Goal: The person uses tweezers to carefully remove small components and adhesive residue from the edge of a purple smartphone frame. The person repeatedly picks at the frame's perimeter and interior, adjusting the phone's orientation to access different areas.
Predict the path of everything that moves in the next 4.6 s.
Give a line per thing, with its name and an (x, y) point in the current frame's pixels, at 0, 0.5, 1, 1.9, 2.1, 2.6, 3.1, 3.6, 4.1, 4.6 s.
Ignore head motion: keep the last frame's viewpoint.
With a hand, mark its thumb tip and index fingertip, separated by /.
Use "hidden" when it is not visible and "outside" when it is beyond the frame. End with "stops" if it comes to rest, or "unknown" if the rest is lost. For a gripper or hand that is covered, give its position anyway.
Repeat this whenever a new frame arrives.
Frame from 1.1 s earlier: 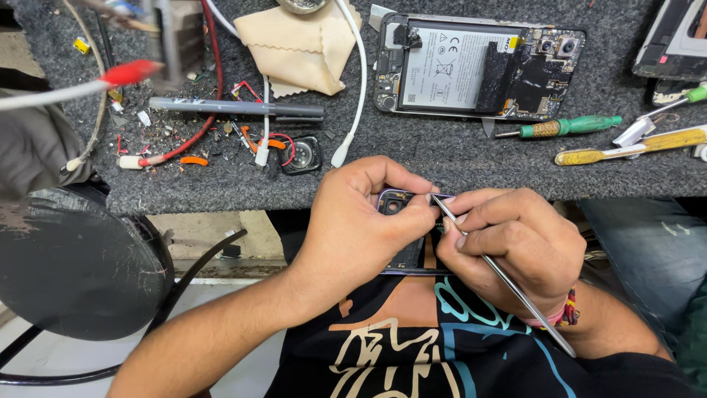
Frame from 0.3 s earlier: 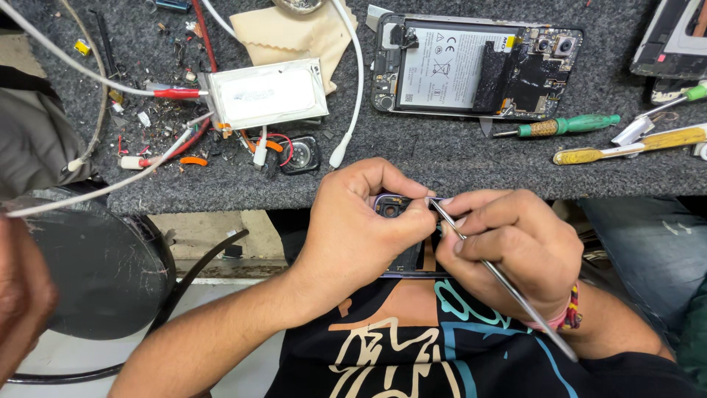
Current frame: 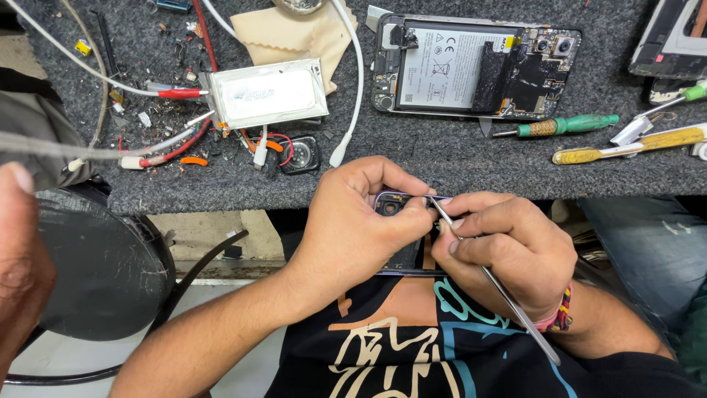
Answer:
metal tweezers: (495, 281) (505, 279) (498, 285) (500, 274) (496, 278) (498, 281) (509, 271) (499, 284) (503, 281) (509, 274)

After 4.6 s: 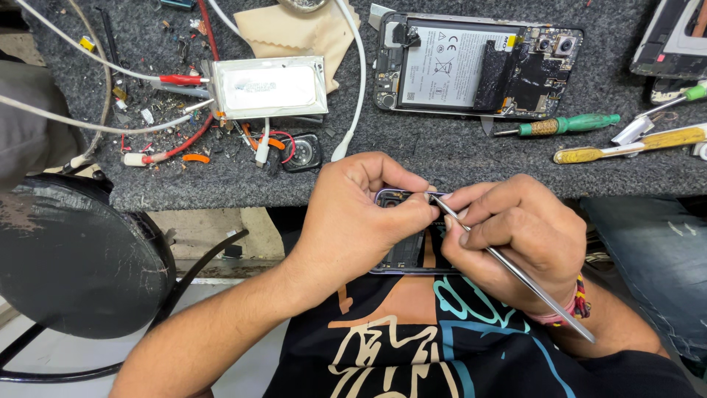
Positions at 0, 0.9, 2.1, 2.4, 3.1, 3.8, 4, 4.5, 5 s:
purple smartphone frame: (420, 234) (423, 224) (444, 177) (445, 172) (441, 174) (437, 177) (435, 178) (432, 182) (428, 183)
metal tweezers: (511, 268) (530, 250) (572, 167) (571, 169) (579, 160) (578, 169) (578, 171) (580, 163) (583, 154)
left hand: (429, 201)/(419, 194) (403, 185)/(424, 149) (435, 185)/(450, 100) (435, 194)/(447, 95) (441, 213)/(452, 98) (427, 199)/(452, 105) (427, 197)/(450, 108) (426, 188)/(446, 113) (421, 188)/(446, 114)
right hand: (440, 223)/(471, 234) (459, 213)/(495, 224) (476, 151)/(507, 135) (470, 151)/(502, 136) (475, 151)/(504, 139) (477, 161)/(506, 152) (476, 163)/(506, 157) (478, 162)/(510, 158) (479, 161)/(513, 158)

